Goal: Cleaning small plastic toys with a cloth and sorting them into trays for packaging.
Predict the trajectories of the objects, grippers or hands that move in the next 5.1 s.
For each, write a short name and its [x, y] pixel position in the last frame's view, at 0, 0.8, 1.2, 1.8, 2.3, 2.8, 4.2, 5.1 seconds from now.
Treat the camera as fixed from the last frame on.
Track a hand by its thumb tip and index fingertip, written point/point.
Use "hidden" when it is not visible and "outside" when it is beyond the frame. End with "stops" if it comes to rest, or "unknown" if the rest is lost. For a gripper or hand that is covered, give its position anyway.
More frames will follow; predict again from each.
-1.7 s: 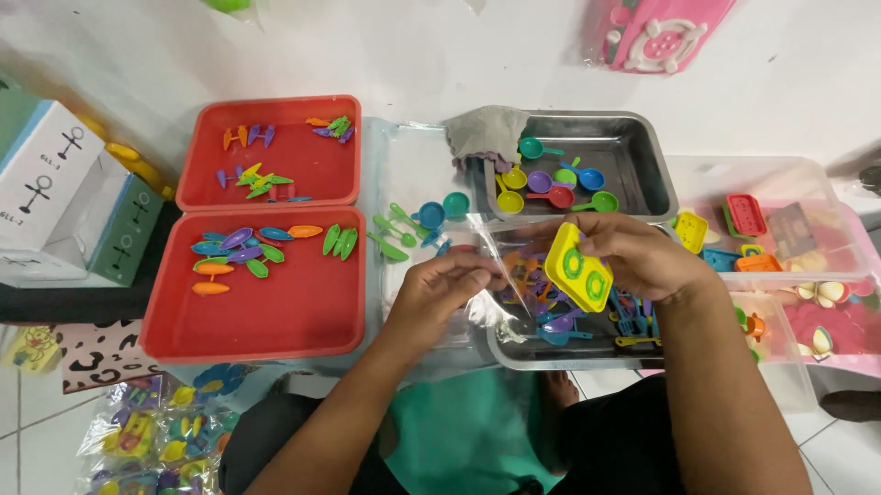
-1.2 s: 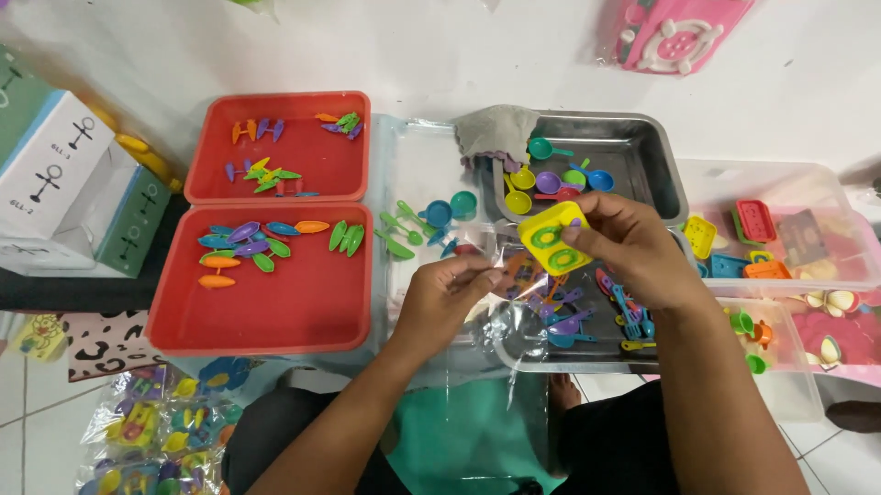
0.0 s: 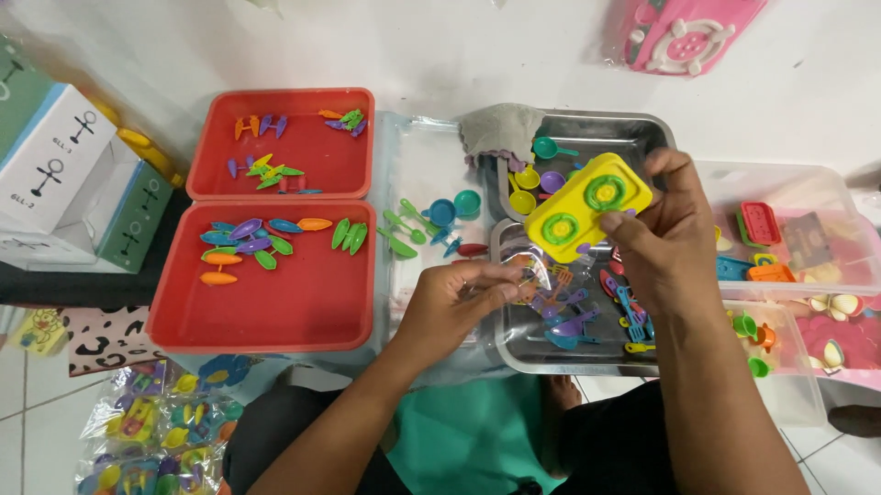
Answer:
yellow toy stove with green burners: [586, 208] [579, 225] [562, 229] [566, 227] [544, 245] [543, 253] [536, 268] [513, 271]
left hand: [514, 292]/[522, 277] [508, 292]/[516, 276] [511, 294]/[519, 280] [509, 294]/[517, 277] [509, 293]/[518, 273] [506, 291]/[517, 279] [513, 297]/[522, 287] [497, 282]/[505, 271]
right hand: [610, 215]/[638, 178] [585, 245]/[588, 205] [571, 247]/[578, 201] [573, 239]/[588, 179] [556, 256]/[564, 196] [562, 265]/[562, 212] [547, 265]/[544, 232] [508, 287]/[505, 225]

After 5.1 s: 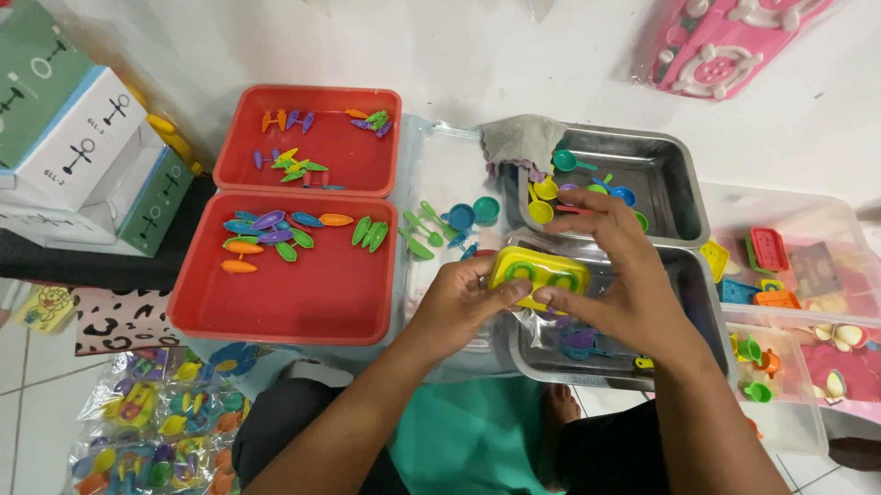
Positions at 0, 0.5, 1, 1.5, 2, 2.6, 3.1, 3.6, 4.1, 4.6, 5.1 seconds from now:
yellow toy stove with green burners: [540, 279] [538, 273] [538, 286] [533, 291] [527, 287] [527, 283] [516, 282] [520, 285] [527, 268] [523, 274] [514, 278]
clear plastic bag: [523, 337] [521, 350] [512, 356] [512, 353] [511, 352] [514, 334] [504, 325] [510, 317] [531, 297] [526, 294] [513, 289]
left hand: [522, 290]/[529, 279] [517, 285]/[524, 273] [526, 295]/[531, 292] [525, 287]/[536, 272] [511, 269]/[524, 254] [515, 277]/[517, 238] [508, 269]/[522, 257] [509, 269]/[519, 246] [509, 275]/[518, 246] [511, 276]/[523, 254] [499, 259]/[511, 245]
right hand: [535, 294]/[537, 234] [568, 264]/[566, 244] [559, 282]/[552, 246] [553, 276]/[554, 217] [545, 290]/[536, 265] [549, 268]/[546, 257] [544, 279]/[537, 254] [549, 276]/[548, 259] [562, 258]/[554, 247] [559, 263]/[556, 252] [554, 254]/[547, 245]

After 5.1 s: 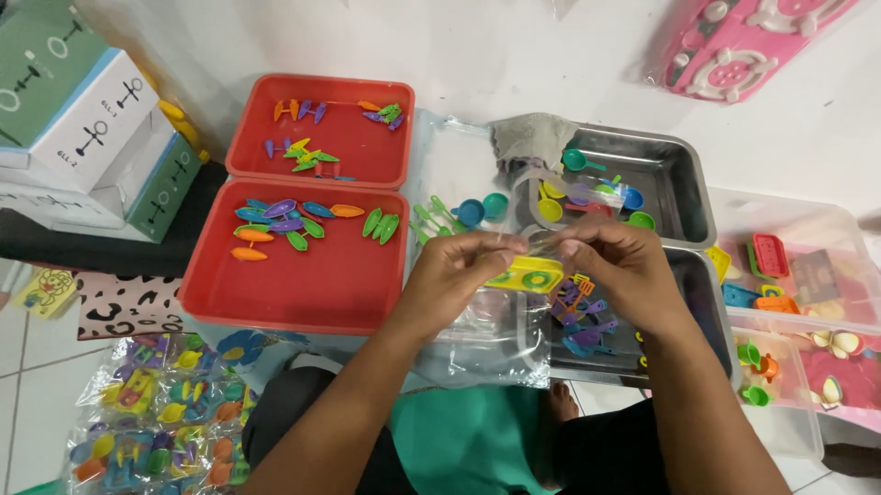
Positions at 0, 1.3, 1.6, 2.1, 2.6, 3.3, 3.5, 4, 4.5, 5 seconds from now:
yellow toy stove with green burners: [522, 274] [531, 276] [534, 280] [521, 274] [510, 282] [521, 273] [517, 273] [472, 319] [452, 344] [440, 358]
clear plastic bag: [520, 285] [552, 222] [554, 215] [554, 197] [526, 194] [530, 200] [529, 206] [465, 234] [453, 254] [448, 270]
left hand: [508, 254]/[520, 240] [518, 262]/[529, 242] [516, 259]/[527, 246] [515, 257]/[523, 235] [510, 247]/[521, 237] [512, 259]/[522, 241] [514, 255]/[526, 238] [458, 212]/[462, 185] [424, 212]/[439, 196] [429, 220]/[441, 204]
right hand: [562, 251]/[555, 243] [564, 265]/[562, 255] [567, 259]/[562, 245] [558, 269]/[559, 256] [549, 282]/[544, 263] [554, 266]/[551, 238] [549, 267]/[544, 251] [493, 327]/[488, 286] [472, 353]/[474, 331] [538, 253]/[538, 223]

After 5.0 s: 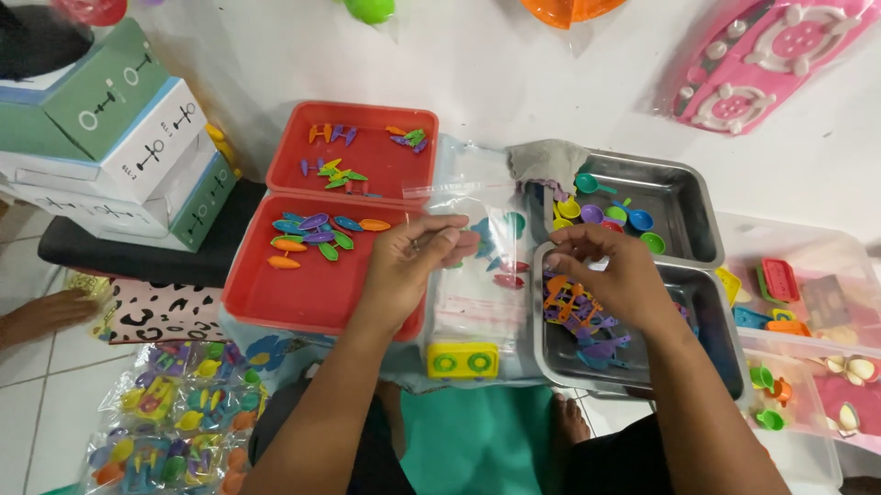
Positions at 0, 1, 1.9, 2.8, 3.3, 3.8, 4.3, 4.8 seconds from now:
yellow toy stove with green burners: [463, 360] [461, 360] [464, 359] [483, 356] stops
clear plastic bag: [471, 279] [468, 280] [470, 276] [500, 286] [501, 302] [505, 303] stops
green toy utensil set: [457, 236] [457, 236] [524, 196] [554, 267] [590, 241] [590, 235] [564, 249] [552, 257]
left hand: [455, 233]/[465, 219] [461, 229]/[469, 216] [453, 224]/[465, 213] [514, 267]/[517, 250] [513, 276]/[522, 258] [530, 297]/[532, 267] [527, 292]/[520, 259] [532, 297]/[534, 274]
right hand: [552, 267]/[552, 240] [482, 205]/[484, 196] [525, 191]/[541, 185] [560, 265]/[557, 254] [615, 241]/[621, 228] [614, 236]/[626, 223] [583, 260]/[600, 242] [569, 262]/[584, 238]

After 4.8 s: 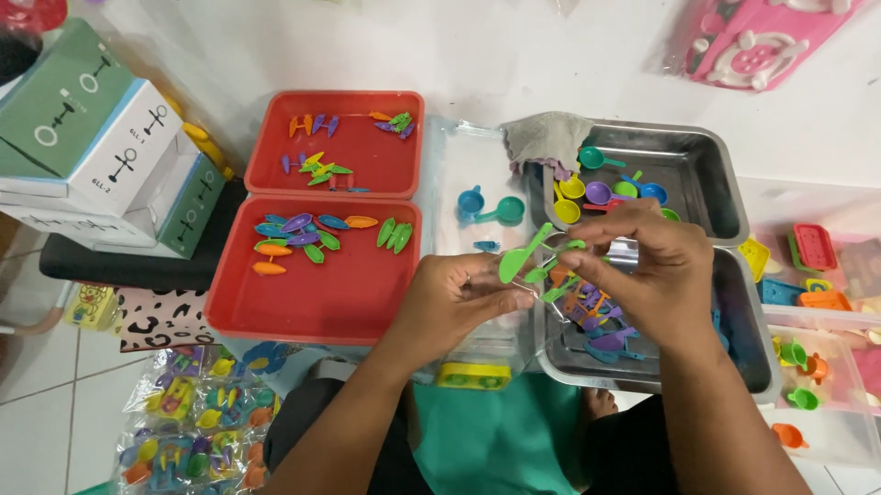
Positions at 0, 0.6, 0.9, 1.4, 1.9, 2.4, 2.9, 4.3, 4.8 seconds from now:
yellow toy stove with green burners: [475, 375] [478, 374] [478, 375] [478, 376] [478, 375] [482, 371] [490, 343] [497, 342] [495, 335]
clear plastic bag: [498, 309] [501, 308] [503, 309] [502, 311] [501, 308] [501, 289] [504, 276] [539, 234] [531, 229]
green toy utensil set: [544, 261] [568, 247] [562, 251] [544, 259] [526, 278] [515, 272] [531, 273] [528, 239] [517, 250]
left hand: [523, 305]/[527, 277] [521, 310]/[523, 265] [524, 308]/[525, 293] [524, 302]/[527, 288] [518, 298]/[524, 277] [508, 284]/[509, 228] [514, 316]/[527, 305] [510, 310]/[529, 288] [511, 303]/[522, 298]
right hand: [566, 262]/[582, 236] [592, 237]/[608, 214] [584, 242]/[600, 216] [565, 247]/[582, 222] [540, 267]/[547, 243] [532, 285]/[546, 207] [562, 262]/[570, 237] [587, 214]/[582, 184] [565, 246]/[555, 209]

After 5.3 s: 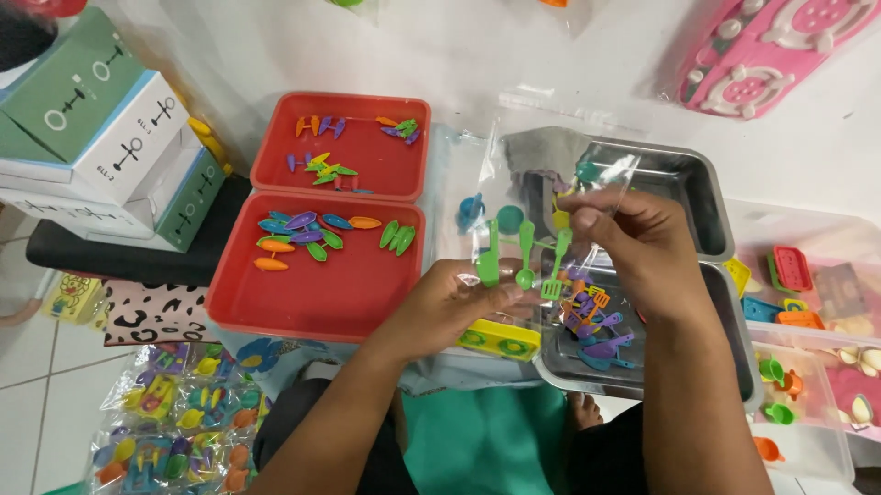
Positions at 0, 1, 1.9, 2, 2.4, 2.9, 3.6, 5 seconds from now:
yellow toy stove with green burners: [498, 340] [499, 306] [509, 334] [509, 334] [523, 308] [521, 301] [519, 293] [526, 280]
clear plastic bag: [537, 230] [535, 223] [548, 243] [547, 246] [574, 239] [576, 236] [561, 238] [537, 230]
green toy utensil set: [524, 257] [526, 256] [532, 276] [534, 277] [559, 254] [555, 254] [530, 259] [523, 261]
left hand: [519, 293]/[526, 294] [511, 274]/[526, 273] [518, 326]/[535, 294] [516, 325]/[532, 297] [514, 340]/[524, 320] [519, 334]/[523, 308] [519, 325]/[522, 300] [519, 309]/[522, 253]
right hand: [574, 223]/[569, 204] [566, 247]/[572, 228] [561, 233]/[558, 213] [556, 256]/[548, 230] [548, 260]/[553, 245] [553, 269]/[549, 248] [558, 259]/[561, 240] [564, 250]/[562, 242]

